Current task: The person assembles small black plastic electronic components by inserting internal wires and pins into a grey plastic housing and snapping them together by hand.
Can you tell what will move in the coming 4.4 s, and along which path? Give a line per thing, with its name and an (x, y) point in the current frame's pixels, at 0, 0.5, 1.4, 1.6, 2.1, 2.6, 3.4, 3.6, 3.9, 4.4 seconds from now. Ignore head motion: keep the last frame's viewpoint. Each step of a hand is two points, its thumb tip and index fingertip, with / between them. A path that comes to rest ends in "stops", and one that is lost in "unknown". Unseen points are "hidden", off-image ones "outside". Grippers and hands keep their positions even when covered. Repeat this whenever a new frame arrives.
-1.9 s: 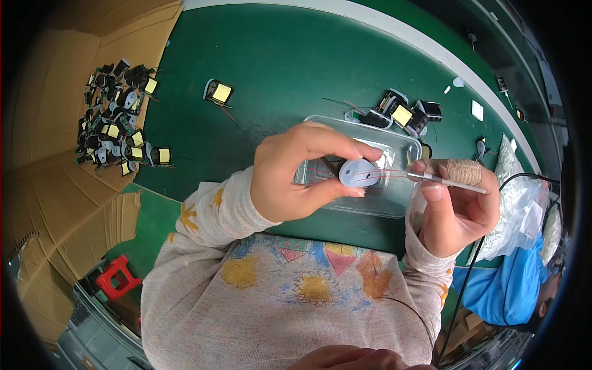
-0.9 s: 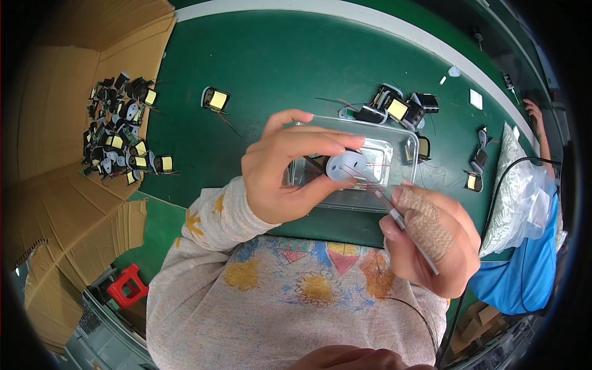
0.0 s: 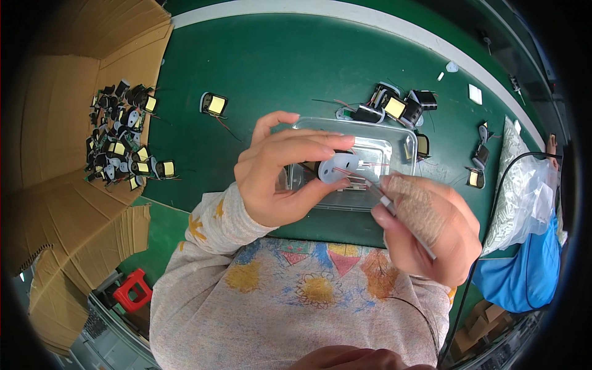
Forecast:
black battery module with grey cap: (333, 167) (330, 168) (325, 170) (324, 171) (320, 132) outside stops
thin white tube with red wires: (405, 222) (393, 228) (358, 177) (356, 179) (347, 130) (394, 0) stops
black battery module with grey cap: (215, 105) (215, 105) (215, 105) (215, 105) (215, 105) (215, 105) (237, 128) (232, 109) (295, 113) (318, 178)
thin white tube with red wires: hidden hidden hidden hidden hidden hidden hidden (358, 132) (383, 122) (394, 134)
right hand: (379, 209)/(395, 189) (369, 216)/(386, 199) (384, 211)/(369, 167) (378, 199)/(366, 160) (366, 131)/(364, 116) (396, 10)/outside (370, 157)/(363, 153) (373, 150)/(379, 137) (402, 139)/(401, 123) (382, 155)/(373, 137)

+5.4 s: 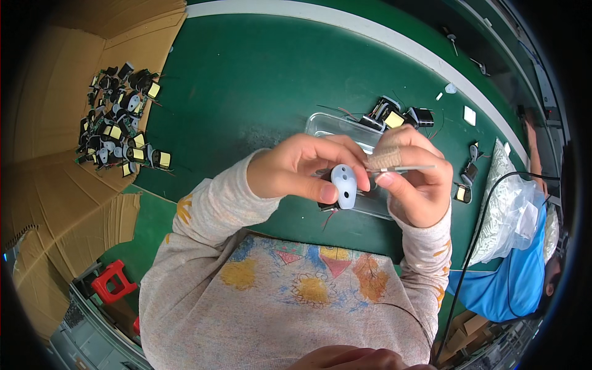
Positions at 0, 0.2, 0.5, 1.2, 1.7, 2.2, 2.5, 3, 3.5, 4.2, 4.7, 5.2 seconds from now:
black battery module with grey cap: (340, 187) (337, 185) (347, 168) (350, 184) (347, 183) (345, 182) (344, 182) (339, 176) (331, 169) (339, 167) (340, 145) (366, 1)
thin white tube with red wires: (401, 168) (421, 174) (451, 193) (412, 236) (393, 241) (379, 245) (379, 242) (372, 232) (377, 176) (367, 169) (399, 146) (385, 6)
left hand: (338, 201)/(365, 184) (334, 199)/(362, 182) (354, 190)/(362, 150) (349, 198)/(346, 166) (349, 196)/(342, 164) unknown
right hand: (375, 176)/(372, 160) (390, 180)/(388, 162) (419, 187)/(432, 170) (383, 228)/(396, 216) (382, 227)/(392, 204) (379, 229)/(389, 215) (379, 229)/(389, 214) (377, 222)/(387, 207) (378, 182)/(389, 172) (379, 186)/(380, 162) (382, 144)/(381, 132) (402, 8)/(394, 9)

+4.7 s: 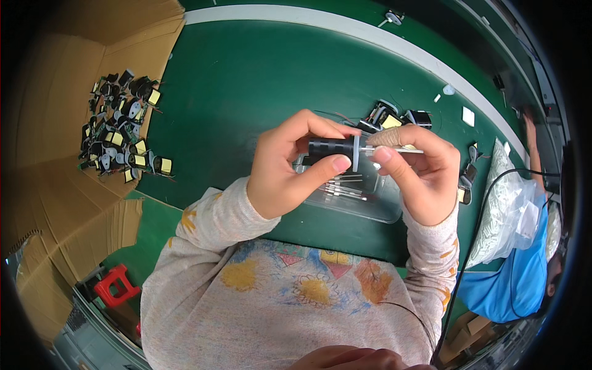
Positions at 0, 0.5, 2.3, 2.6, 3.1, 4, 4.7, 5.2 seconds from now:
black battery module with grey cap: (334, 151) (357, 5) outside stops
thin white tube with red wires: (392, 150) (377, 9) (267, 1) stops
pile of black battery modules: (119, 126) (119, 126) hidden hidden (166, 126) (190, 107) (203, 103) (253, 90)
left hand: (345, 159)/(338, 138) (175, 63)/(150, 53) unknown
right hand: (375, 148)/(373, 137) (395, 10)/(387, 11) (473, 161)/(469, 146) (467, 182)/(480, 170) (463, 166)/(480, 159) (461, 154)/(480, 148) (462, 162)/(476, 151) (461, 162)/(469, 152)

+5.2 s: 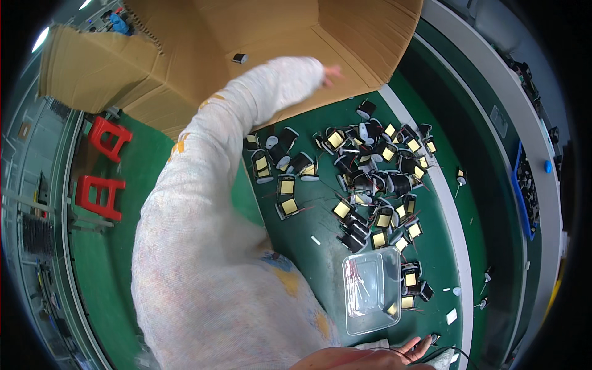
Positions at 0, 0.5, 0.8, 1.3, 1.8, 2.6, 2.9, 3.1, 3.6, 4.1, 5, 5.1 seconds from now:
large cardboard box: (240, 42) (240, 42) (240, 42) (240, 42) (240, 42) (240, 42) (280, 33) (278, 30) (193, 44) (168, 127) (208, 169) (206, 168)
left hand: (351, 84)/(347, 72) (303, 67)/(295, 56) (368, 128)/(378, 116) (464, 159)/(460, 153) (443, 163)/(453, 145) (249, 65)/(225, 21) outside outside/(118, 6) (93, 108)/(97, 119) (157, 189)/(163, 188) (266, 202)/(270, 206) (267, 203)/(271, 207)
right hand: (420, 338)/(430, 336) (421, 338)/(431, 339) (420, 339)/(430, 338) (413, 347)/(424, 346) (412, 350)/(421, 347) (417, 333)/(426, 328) unknown

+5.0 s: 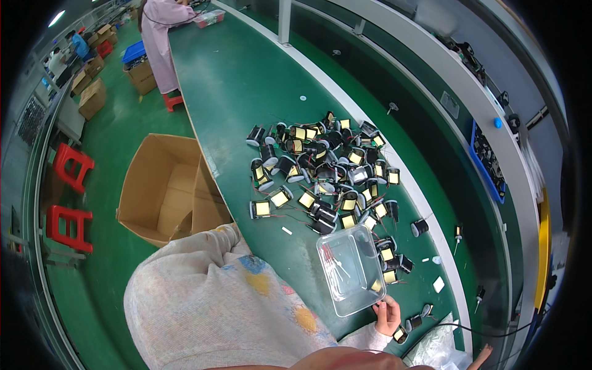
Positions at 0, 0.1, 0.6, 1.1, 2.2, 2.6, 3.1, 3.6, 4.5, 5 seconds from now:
large cardboard box: (174, 190) (172, 189) (171, 188) (171, 189) (171, 194) (176, 172) stops
clear plastic tray: (352, 270) (351, 271) (352, 270) (351, 272) (358, 271) (354, 272) (339, 272) (345, 268) (355, 278) (347, 278)
pile of black battery modules: (328, 171) (328, 171) (328, 171) (328, 171) (328, 171) (325, 173) (329, 176) (313, 159) (321, 166) (321, 166)
black battery module with grey cap: hidden hidden hidden hidden hidden hidden (405, 263) (405, 263) (402, 253) (381, 189)
left hand: (234, 216)/(238, 220) (235, 217)/(239, 220) (236, 219)/(241, 222) (239, 219)/(243, 222) (203, 178)/(190, 173) (293, 233)/(306, 201) (279, 222)/(314, 200) (375, 154)/(382, 155) (398, 250)/(408, 247) (388, 185)/(392, 178)
right hand: (383, 301)/(385, 294) (383, 301)/(385, 294) (384, 300)/(387, 294) (384, 302)/(386, 296) (391, 292)/(417, 290) (379, 297)/(409, 289) (366, 298)/(398, 289) (371, 291)/(402, 283) (385, 289)/(416, 285) (353, 284)/(353, 274)

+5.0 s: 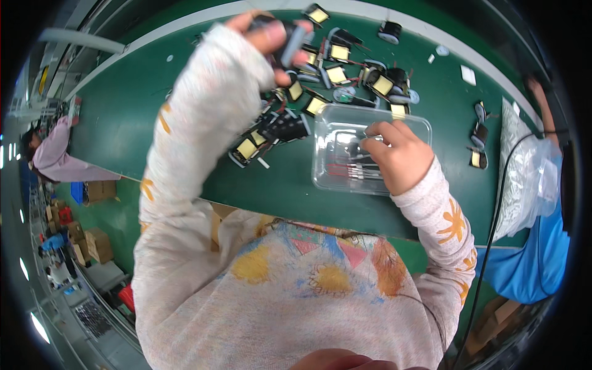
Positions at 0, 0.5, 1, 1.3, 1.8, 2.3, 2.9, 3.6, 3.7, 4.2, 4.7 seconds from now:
black battery module with grey cap: (280, 39) (307, 54) (314, 76) (316, 91) (280, 102) (334, 163) (333, 132) (331, 137) (333, 136) (332, 132) (329, 130)
thin white tube with red wires: hidden hidden (406, 100) (358, 122) (400, 108) (382, 145) (444, 127) (401, 193) (400, 192) (384, 189) (377, 185)
left hand: (289, 27)/(289, 16) (317, 84)/(289, 45) (331, 89)/(323, 54) (330, 115)/(306, 60) (276, 115)/(296, 82) (327, 185)/(344, 148) (339, 154)/(333, 105) (339, 150)/(325, 115) (335, 145)/(328, 119) (330, 139)/(327, 118) (331, 142)/(326, 113)
right hand: (385, 155)/(373, 145) (385, 146)/(387, 130) (408, 96)/(399, 92) (369, 119)/(354, 113) (392, 111)/(391, 79) (364, 139)/(361, 99) (419, 127)/(431, 102) (377, 174)/(389, 164) (376, 172)/(385, 159) (371, 166)/(376, 152) (366, 162)/(373, 150)

